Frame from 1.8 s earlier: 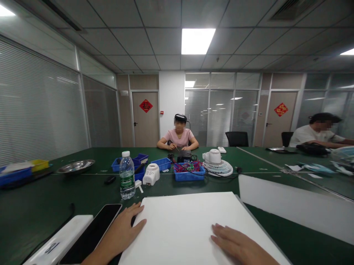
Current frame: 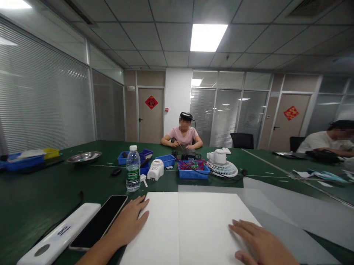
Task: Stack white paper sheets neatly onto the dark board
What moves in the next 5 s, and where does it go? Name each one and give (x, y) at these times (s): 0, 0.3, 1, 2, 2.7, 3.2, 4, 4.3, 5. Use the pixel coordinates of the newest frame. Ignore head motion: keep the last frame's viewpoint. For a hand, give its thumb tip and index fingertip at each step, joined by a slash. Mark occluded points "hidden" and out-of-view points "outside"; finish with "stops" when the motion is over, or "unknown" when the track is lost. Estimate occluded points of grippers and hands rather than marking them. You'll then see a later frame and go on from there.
translucent white sheet: (243, 230) (202, 229) (200, 228) (200, 228) hidden hidden hidden hidden hidden
translucent white sheet: (307, 206) (307, 206) (316, 215) (239, 233) (201, 227) stops
left hand: (149, 212)/(150, 199) (151, 211)/(151, 199) (153, 208)/(150, 198) (152, 209)/(149, 199) (152, 211)/(151, 199) (152, 204)/(150, 199) (155, 209)/(152, 199) (154, 205)/(153, 201) (154, 204)/(151, 200)
right hand: (240, 259)/(229, 229) (238, 259)/(228, 230) (272, 213)/(274, 204) (247, 232)/(238, 219) (242, 238)/(238, 224) unknown

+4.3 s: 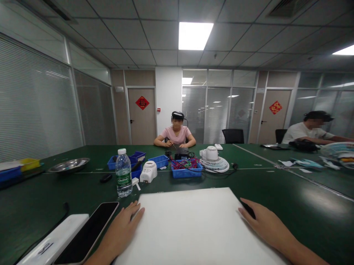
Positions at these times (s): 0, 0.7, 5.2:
right hand: (240, 209)/(241, 200) (237, 213)/(235, 203) unknown

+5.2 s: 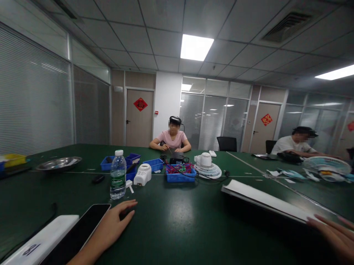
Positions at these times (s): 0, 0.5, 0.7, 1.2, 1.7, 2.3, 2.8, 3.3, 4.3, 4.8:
translucent white sheet: hidden (295, 207) (295, 207) (295, 207) (295, 207) (295, 207) (302, 215) (226, 227) (188, 223) (188, 224)
left hand: (134, 211)/(137, 202) (134, 210)/(137, 203) (134, 208)/(138, 205) (140, 223)/(144, 212) (141, 213)/(139, 208) (144, 219)/(143, 207) (142, 219)/(142, 206) (141, 218)/(141, 207) (141, 218)/(139, 204) (140, 221)/(139, 206)

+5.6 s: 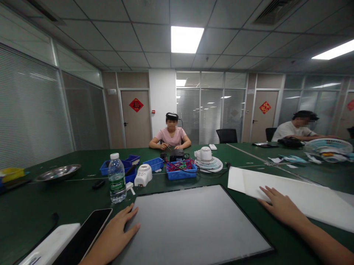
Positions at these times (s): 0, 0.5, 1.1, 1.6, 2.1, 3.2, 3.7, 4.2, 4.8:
translucent white sheet: hidden hidden (293, 194) (293, 194) (293, 194) (236, 226) (216, 224) (198, 224) (192, 224)
translucent white sheet: (292, 195) (304, 204) (220, 221) (192, 221) (189, 221) (189, 221) (189, 221) hidden hidden
right hand: (259, 199)/(259, 189) (256, 195)/(254, 194) (240, 209)/(238, 209) (232, 222)/(227, 219) (245, 205)/(239, 195) (231, 221)/(227, 222) (230, 221)/(226, 221) (230, 231)/(221, 225) (233, 250)/(217, 230)

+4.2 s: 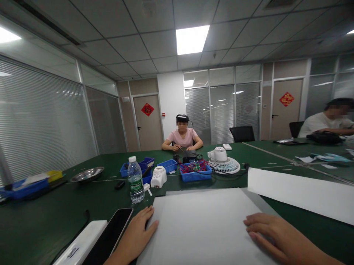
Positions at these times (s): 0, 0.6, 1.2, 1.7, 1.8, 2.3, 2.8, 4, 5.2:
translucent white sheet: (218, 228) (212, 228) (211, 229) (211, 229) (211, 229) (211, 229) (211, 229) hidden hidden
thick opaque white sheet: (301, 192) (301, 192) (301, 192) (306, 197) (300, 203) (282, 219) (225, 222) (207, 228) (208, 228)
right hand: (256, 239)/(245, 232) (262, 260)/(241, 237) (281, 204)/(277, 189) (285, 203)/(281, 199) (276, 209)/(269, 203) (257, 228)/(248, 221) (249, 259)/(231, 236) outside/(232, 242) (260, 205)/(256, 199)

